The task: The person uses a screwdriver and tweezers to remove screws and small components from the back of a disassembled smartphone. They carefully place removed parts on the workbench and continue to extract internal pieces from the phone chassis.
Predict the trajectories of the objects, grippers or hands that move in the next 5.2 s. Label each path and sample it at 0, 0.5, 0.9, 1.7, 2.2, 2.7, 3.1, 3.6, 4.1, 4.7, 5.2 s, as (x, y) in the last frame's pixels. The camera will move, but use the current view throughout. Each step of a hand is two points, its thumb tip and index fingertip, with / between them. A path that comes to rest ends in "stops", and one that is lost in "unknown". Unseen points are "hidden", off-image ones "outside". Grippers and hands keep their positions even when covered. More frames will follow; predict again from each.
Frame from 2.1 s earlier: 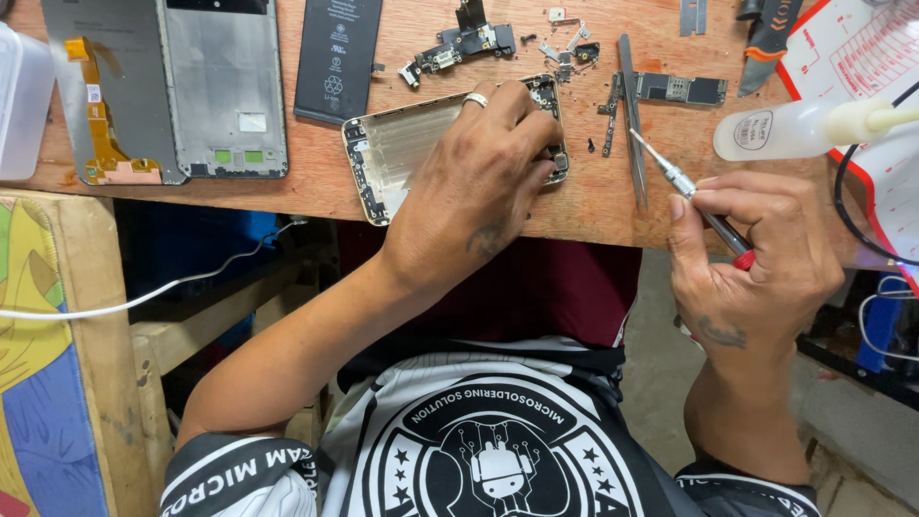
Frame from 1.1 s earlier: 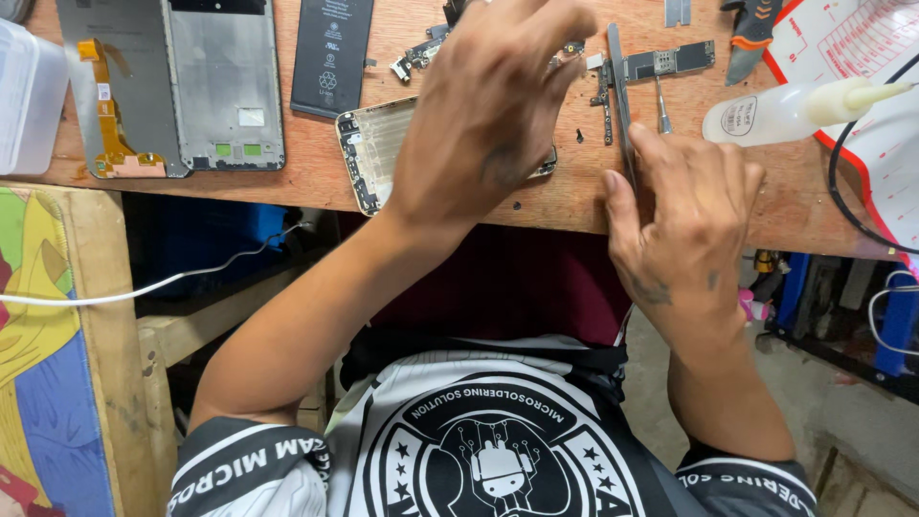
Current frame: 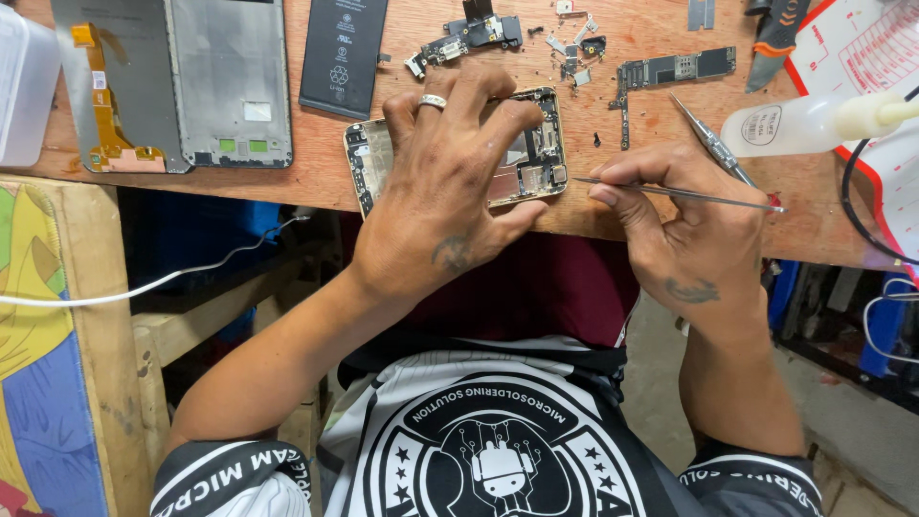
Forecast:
metal tweezers: (686, 194) (648, 230) (617, 259) (670, 212) (637, 248) (604, 259) (626, 254) (620, 253) (591, 259) (611, 269) (612, 276)
left hand: (537, 214)/(533, 121) (544, 206)/(545, 149) (547, 204)/(550, 146) (545, 206)/(550, 149) (539, 208)/(546, 146) (542, 206)/(550, 146) (543, 204)/(549, 148) (540, 204)/(549, 143) (548, 191)/(550, 151) (559, 149)/(551, 142) (618, 22)/(604, 24)
right hand: (605, 178)/(616, 170) (580, 194)/(597, 188) (570, 219)/(598, 227) (594, 181)/(616, 189) (579, 196)/(605, 216) (563, 216)/(585, 226) (574, 203)/(601, 219) (566, 194)/(587, 208) (565, 210)/(575, 230) (567, 220)/(597, 231) (571, 227)/(597, 241)

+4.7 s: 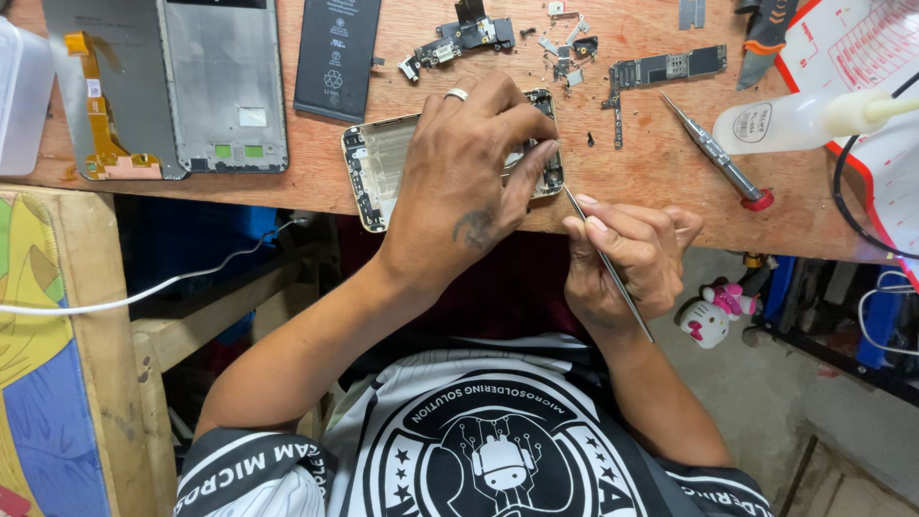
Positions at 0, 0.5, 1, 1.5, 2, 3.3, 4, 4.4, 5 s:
metal tweezers: (609, 264) (608, 269) (632, 270) (696, 233) (752, 143) (667, 154) stops
left hand: (557, 147)/(548, 141) (611, 21)/(598, 23) outside/(586, 1) (519, 218)/(510, 101) (513, 211)/(507, 103) (523, 227)/(509, 190) (527, 204)/(516, 199) (518, 186)/(511, 181) (503, 173)/(505, 164)
right hand: (565, 217)/(595, 228) (569, 224)/(595, 237) (573, 235)/(609, 226) (626, 201)/(644, 187) (648, 185)/(691, 146) (715, 194)/(739, 177) (576, 207)/(584, 187) (556, 204)/(561, 181) (541, 205)/(546, 189)

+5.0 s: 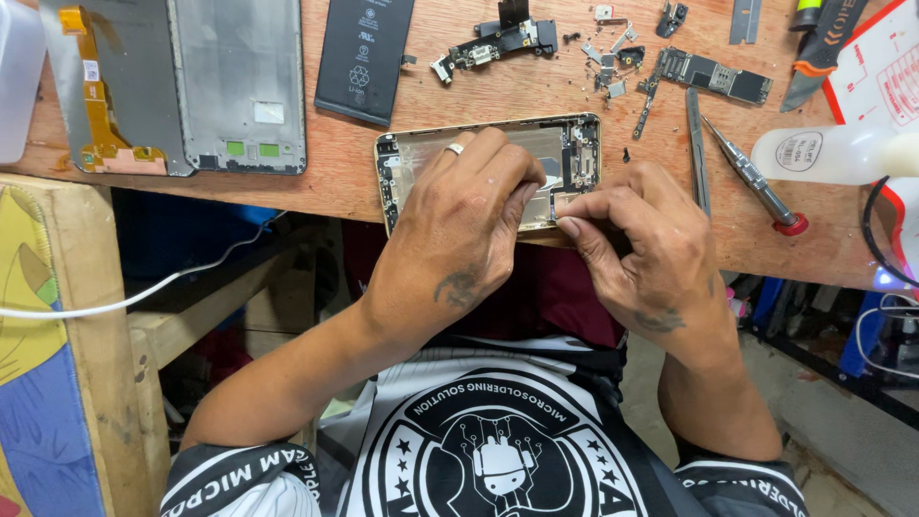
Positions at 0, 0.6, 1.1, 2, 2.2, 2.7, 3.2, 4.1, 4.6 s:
needle-tip squeeze bottle: (836, 154) (836, 154) (836, 154) (786, 168) (753, 162) (716, 149) (742, 146) (841, 158) (841, 158)
left hand: (532, 189)/(534, 180) (547, 229)/(539, 201) (553, 218)/(545, 189) (545, 208)/(542, 198) (538, 218)/(542, 205) (532, 225)/(543, 211) (544, 219)/(545, 210) (553, 197)/(560, 182) (529, 180)/(545, 155)
right hand: (565, 220)/(573, 205) (564, 208)/(579, 201) (567, 209)/(584, 202) (758, 186)/(801, 146) (748, 183)/(755, 147) (754, 171)/(714, 139) (765, 173)/(750, 124) (658, 225)/(692, 203) (565, 199)/(572, 180)

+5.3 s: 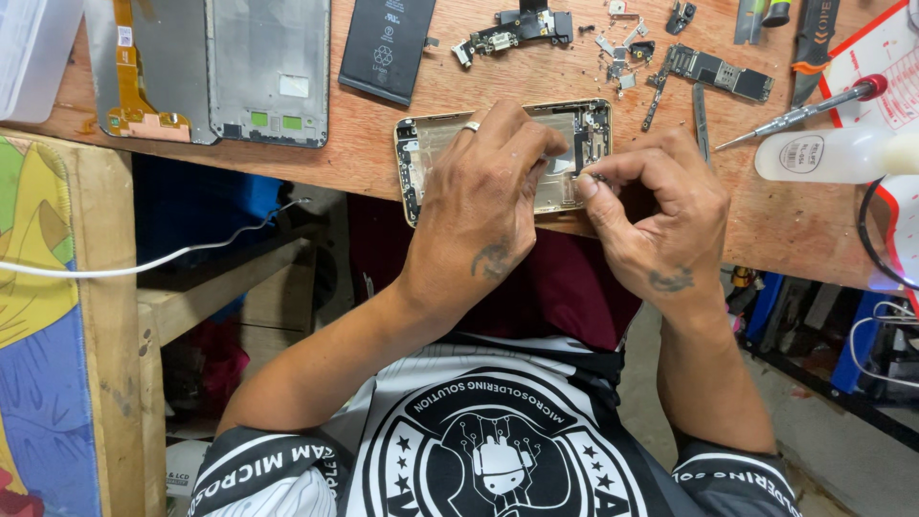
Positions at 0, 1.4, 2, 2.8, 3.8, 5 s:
gold phone chassis: (504, 162) (505, 167) (507, 169) (519, 166) (508, 168) (502, 181)
metal tweezers: (702, 144) (702, 144) (702, 144) (702, 144) (760, 203) (687, 256)
left hand: (542, 165)/(558, 149) (577, 173)/(582, 160) (577, 164)/(581, 158) (594, 160)/(589, 162) (578, 164)/(581, 161) (558, 197)/(573, 186)
right hand: (582, 181)/(596, 171) (607, 168)/(618, 172) (610, 162)/(621, 162) (647, 191)/(662, 161) (740, 215)/(739, 211) (635, 241)/(655, 240)

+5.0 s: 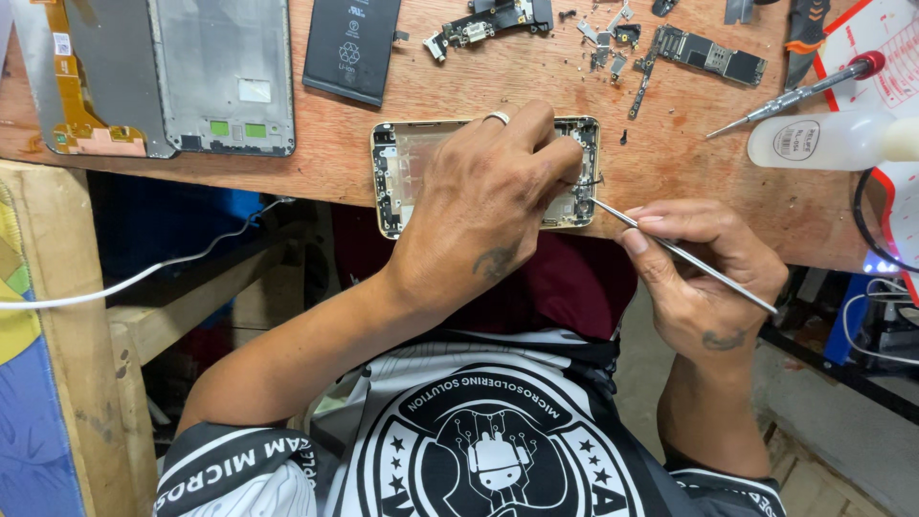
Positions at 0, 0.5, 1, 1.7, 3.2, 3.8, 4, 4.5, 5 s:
metal tweezers: (684, 256) (678, 254) (665, 259) (652, 270) (663, 279) (677, 253) (681, 255) (852, 289) (847, 202)
right hand: (627, 233)/(649, 232) (632, 230)/(649, 231) (635, 236)/(649, 239) (618, 237)/(638, 242) (618, 233)/(639, 234) (628, 211)/(644, 219) (624, 216)/(649, 218) (866, 282)/(830, 249) (761, 157)/(834, 109)

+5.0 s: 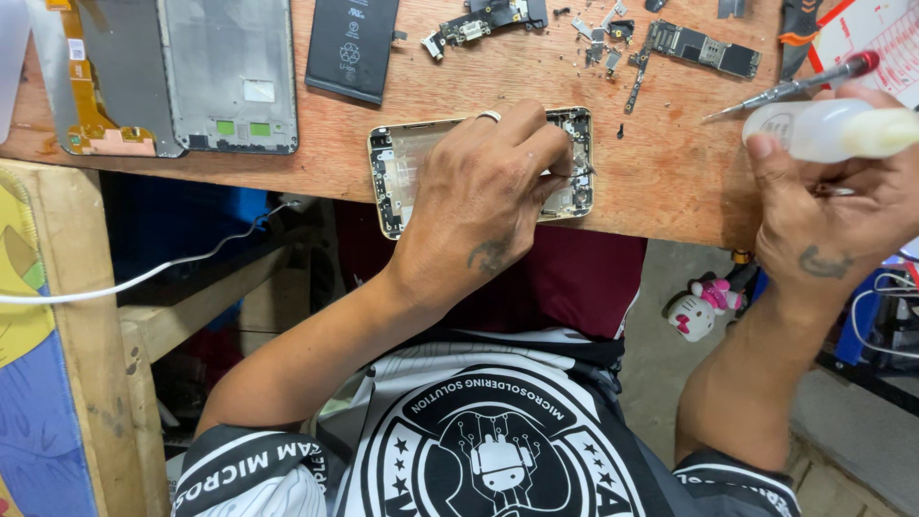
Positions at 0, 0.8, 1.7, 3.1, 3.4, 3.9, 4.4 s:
metal tweezers: (833, 191) (728, 172) (726, 169) (807, 283) (724, 248) (694, 230) (690, 228)
needle-tip squeeze bottle: (829, 131) (721, 132) (716, 129) (769, 130) stops
right hand: (758, 154)/(829, 104) (758, 165)/(731, 105) (740, 166)/(726, 105) (886, 319)/(822, 267) (684, 240)/(711, 225) (648, 212)/(685, 208) (645, 209)/(684, 213)

